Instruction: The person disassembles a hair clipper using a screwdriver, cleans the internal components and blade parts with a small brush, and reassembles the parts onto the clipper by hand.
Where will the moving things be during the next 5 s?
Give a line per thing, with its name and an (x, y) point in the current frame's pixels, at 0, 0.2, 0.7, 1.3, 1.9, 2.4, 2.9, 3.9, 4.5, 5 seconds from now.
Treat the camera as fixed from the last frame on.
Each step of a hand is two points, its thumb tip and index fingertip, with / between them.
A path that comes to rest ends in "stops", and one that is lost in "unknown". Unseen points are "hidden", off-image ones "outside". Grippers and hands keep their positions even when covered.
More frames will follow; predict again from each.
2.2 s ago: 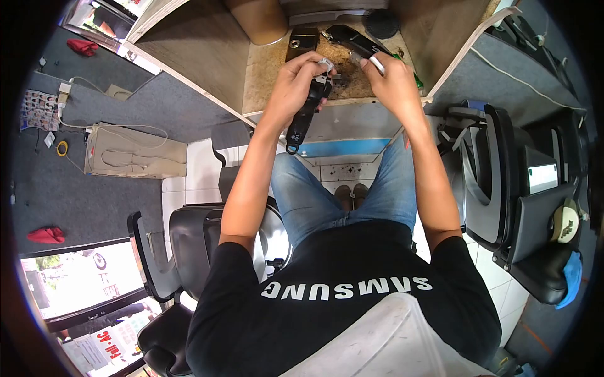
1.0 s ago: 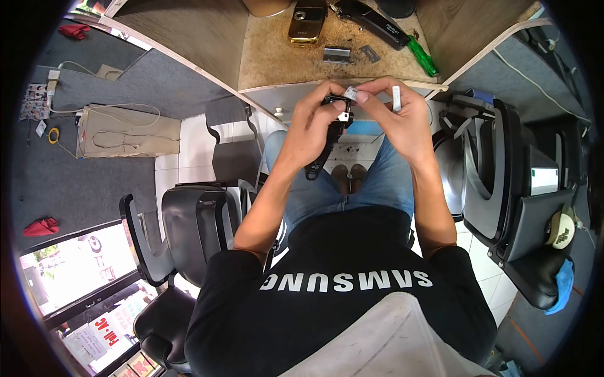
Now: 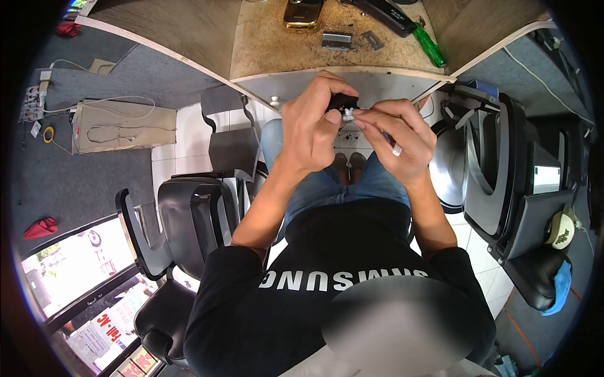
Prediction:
black hair clipper with open head: (343, 104) (345, 106) (346, 110) (349, 118) (356, 119) (359, 116) (360, 115) (364, 115) stops
small white cleaning brush: (394, 146) (395, 148) (397, 149) (396, 153) (399, 155) (400, 150) (400, 151) (404, 149) (405, 144) (407, 137)
small white plastic clipper part: (348, 114) (350, 116) (353, 120) (356, 127) (363, 125) (365, 121) (369, 119) (375, 116) stops
left hand: (337, 111)/(348, 92) (338, 113)/(350, 94) (338, 113)/(353, 97) (345, 124)/(356, 106) (360, 130)/(360, 99) (366, 135)/(364, 94) (369, 135)/(364, 91) (373, 125)/(370, 91) stops
right hand: (358, 121)/(358, 111) (357, 124)/(358, 112) (359, 126)/(362, 115) (360, 130)/(364, 121) (358, 135)/(370, 115) (359, 132)/(371, 109) (362, 128)/(375, 107) (368, 126)/(382, 107) (372, 124)/(383, 103) (372, 122)/(379, 103)

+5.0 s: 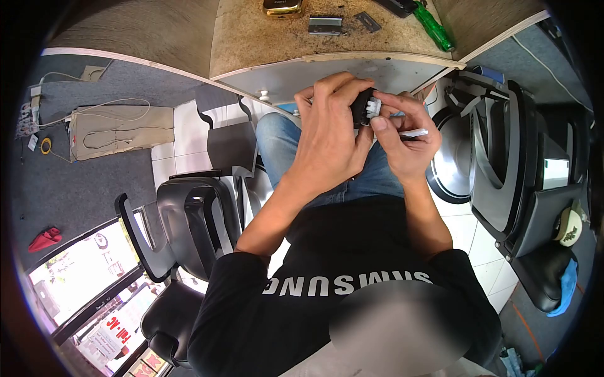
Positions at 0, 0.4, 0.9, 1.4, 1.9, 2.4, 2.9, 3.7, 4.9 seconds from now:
black hair clipper with open head: (361, 110) (364, 109) (359, 106) (359, 106) (363, 107) (363, 108) (364, 108) (350, 131) (348, 159)
small white cleaning brush: (412, 134) (407, 137) (407, 133) (408, 131) (411, 133) (410, 134) (412, 135) (417, 120) (405, 109)
small white plastic clipper part: (373, 107) (376, 105) (370, 103) (369, 103) (372, 104) (372, 106) (373, 106) (357, 117) hidden
left hand: (370, 124)/(366, 83) (369, 121)/(368, 82) (364, 121)/(362, 79) (362, 120)/(361, 79) (356, 118)/(365, 79) (362, 119)/(365, 81) (362, 122)/(368, 82) (356, 134)/(362, 104) (346, 110)/(365, 108)
right hand: (370, 117)/(377, 94) (370, 113)/(381, 94) (367, 113)/(374, 94) (365, 115)/(373, 94) (367, 114)/(376, 93) (368, 118)/(375, 95) (370, 118)/(377, 96) (363, 119)/(364, 106) (359, 112)/(361, 104)

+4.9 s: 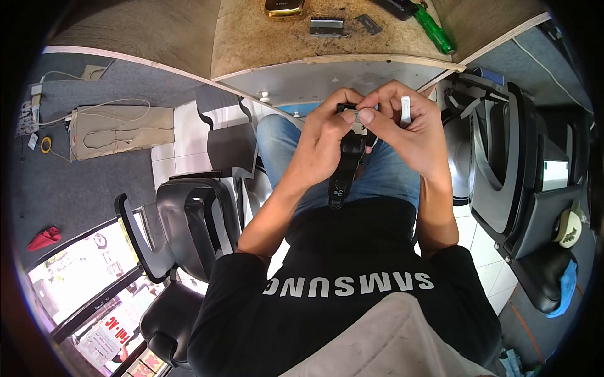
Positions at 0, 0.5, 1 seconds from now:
black hair clipper with open head: (348, 160) (346, 154) (354, 147)
small white cleaning brush: (406, 111) (406, 124) (409, 128)
left hand: (347, 112)/(365, 110) (339, 120)/(360, 106) (356, 128)/(363, 102)
right hand: (360, 114)/(362, 106) (359, 123)/(361, 108) (360, 126)/(368, 108)

